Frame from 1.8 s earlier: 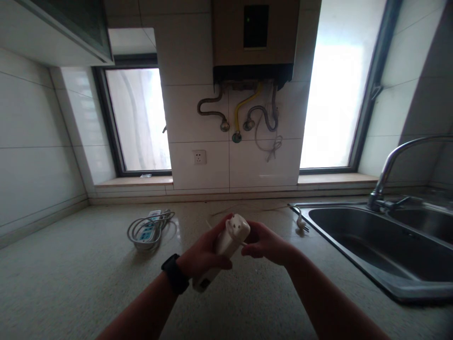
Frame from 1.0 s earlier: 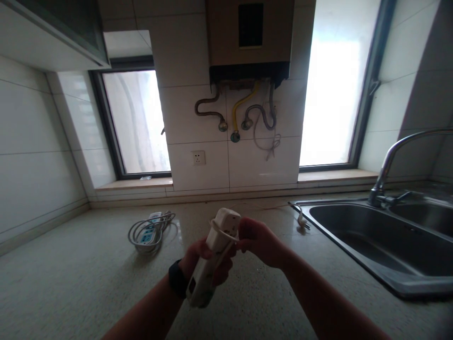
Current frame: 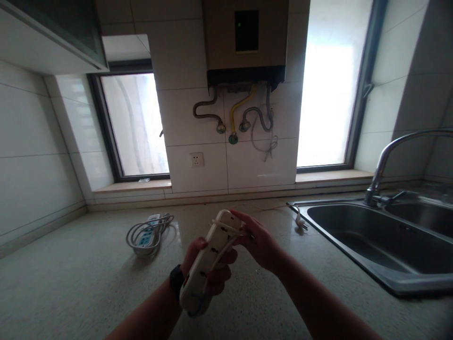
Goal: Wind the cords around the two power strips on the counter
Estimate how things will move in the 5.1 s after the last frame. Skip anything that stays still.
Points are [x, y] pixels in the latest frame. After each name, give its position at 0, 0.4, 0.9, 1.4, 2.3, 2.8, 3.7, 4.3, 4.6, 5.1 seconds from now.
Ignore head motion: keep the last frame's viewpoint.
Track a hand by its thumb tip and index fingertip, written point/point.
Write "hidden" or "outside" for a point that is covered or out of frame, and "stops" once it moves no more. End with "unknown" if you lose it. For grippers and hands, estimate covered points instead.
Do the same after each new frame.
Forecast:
white power strip with cord: [212, 259] [220, 246] [220, 246] [218, 246] [222, 267] [221, 280] [230, 252] [228, 244] [218, 245] [219, 246]
left hand: [206, 242]/[227, 249] [222, 244]/[225, 216] [230, 231]/[222, 212] [225, 225]/[220, 211] [229, 241]/[237, 235] [228, 248]/[239, 269] [228, 238]/[236, 229] [223, 248]/[231, 220] [224, 250]/[220, 215] [227, 245]/[216, 213]
right hand: [232, 238]/[231, 213] [237, 231]/[235, 212] [235, 228]/[233, 226] [234, 227]/[240, 232] [244, 263]/[228, 220] [256, 290]/[231, 242] [240, 247]/[241, 228] [225, 235]/[231, 229] [226, 239]/[226, 231] [228, 233]/[226, 231]

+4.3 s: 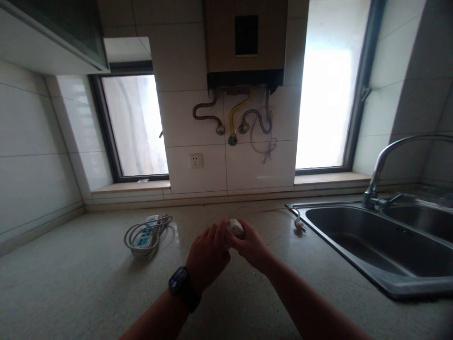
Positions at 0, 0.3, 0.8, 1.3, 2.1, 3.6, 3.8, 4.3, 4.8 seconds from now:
white power strip with cord: [226, 246] [217, 246] [217, 247] [215, 250] [217, 281] [227, 247] [226, 245] [224, 249] [224, 255]
left hand: [221, 249]/[229, 221] [222, 251]/[219, 216] [225, 246]/[215, 214] [226, 242]/[215, 219] [220, 275]/[241, 249] [226, 265]/[228, 218] [226, 268]/[226, 217] [224, 271]/[231, 224] [225, 281]/[236, 235]
right hand: [223, 236]/[230, 231] [224, 240]/[224, 232] [227, 234]/[224, 232] [227, 234]/[224, 225] [249, 295]/[220, 237] [227, 241]/[234, 238] [228, 246]/[233, 241] [230, 250]/[233, 244] [234, 256]/[233, 244]

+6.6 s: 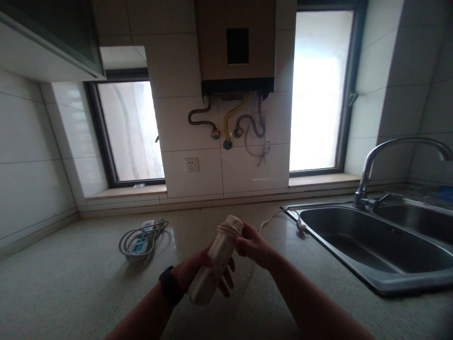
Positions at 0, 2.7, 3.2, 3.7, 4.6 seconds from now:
white power strip with cord: [217, 259] [211, 266] [211, 265] [221, 240] [216, 241]
left hand: [214, 263]/[231, 249] [213, 259]/[229, 248] [208, 254]/[226, 266] [219, 243]/[213, 220] [216, 257]/[210, 216]

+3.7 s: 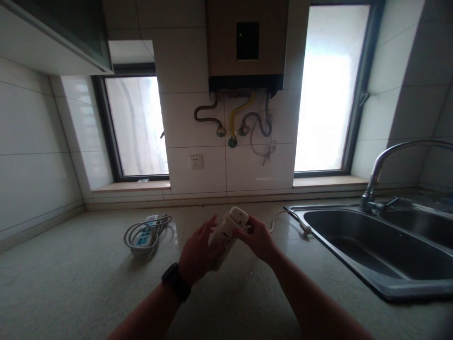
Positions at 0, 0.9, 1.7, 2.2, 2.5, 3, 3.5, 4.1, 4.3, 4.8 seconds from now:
white power strip with cord: [225, 237] [220, 238] [223, 251] [227, 266] [228, 265] [227, 270] [226, 271] [225, 266] [227, 259] [229, 239]
left hand: [223, 240]/[217, 217] [220, 254]/[214, 213] [231, 267]/[230, 224] [231, 287]/[243, 257] [230, 285]/[242, 258] [230, 292]/[246, 269] [228, 293]/[245, 269] [226, 285]/[240, 264] [227, 273]/[239, 253] [231, 259]/[229, 226]
right hand: [232, 231]/[235, 221] [234, 242]/[229, 228] [237, 240]/[240, 224] [244, 264]/[229, 243] [240, 264]/[231, 239] [254, 271]/[229, 240] [250, 269]/[228, 246] [240, 273]/[232, 247] [237, 262]/[232, 245] [227, 238]/[228, 232]

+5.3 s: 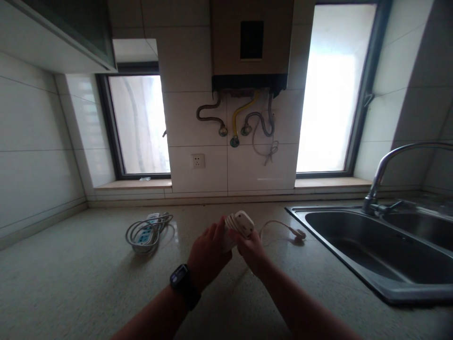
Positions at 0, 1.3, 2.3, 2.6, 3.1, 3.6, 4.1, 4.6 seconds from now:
white power strip with cord: [229, 237] [219, 249] [228, 246] [233, 238] [228, 236] [224, 239] [227, 234] [221, 233]
left hand: [224, 249]/[227, 219] [224, 256]/[228, 232] [227, 250]/[235, 242] [229, 258]/[230, 220] [220, 254]/[220, 214] [223, 261]/[228, 219] [220, 243]/[218, 212] [217, 241]/[214, 212]
right hand: [228, 231]/[226, 228] [232, 241]/[229, 239] [230, 240]/[233, 234] [233, 227]/[237, 224] [227, 231]/[230, 221] [232, 237]/[229, 222] [223, 237]/[229, 222] [222, 244]/[220, 219]

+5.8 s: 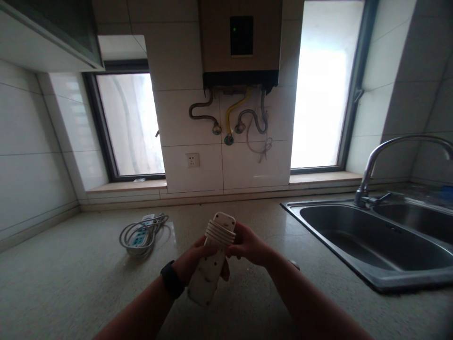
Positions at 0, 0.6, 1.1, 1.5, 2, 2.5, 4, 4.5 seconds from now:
white power strip with cord: [212, 258] [215, 260] [222, 238] [219, 234] [212, 234] [199, 234] [194, 227] [190, 226]
left hand: [216, 249]/[226, 245] [211, 243]/[231, 247] [222, 249]/[217, 218] [220, 237]/[211, 217] [217, 237]/[213, 223] unknown
right hand: [224, 254]/[219, 232] [224, 264]/[220, 241] [217, 232]/[223, 224] [217, 233]/[222, 223] [216, 239]/[216, 225] [226, 246]/[226, 248] [227, 266]/[237, 277] [226, 269]/[235, 279]

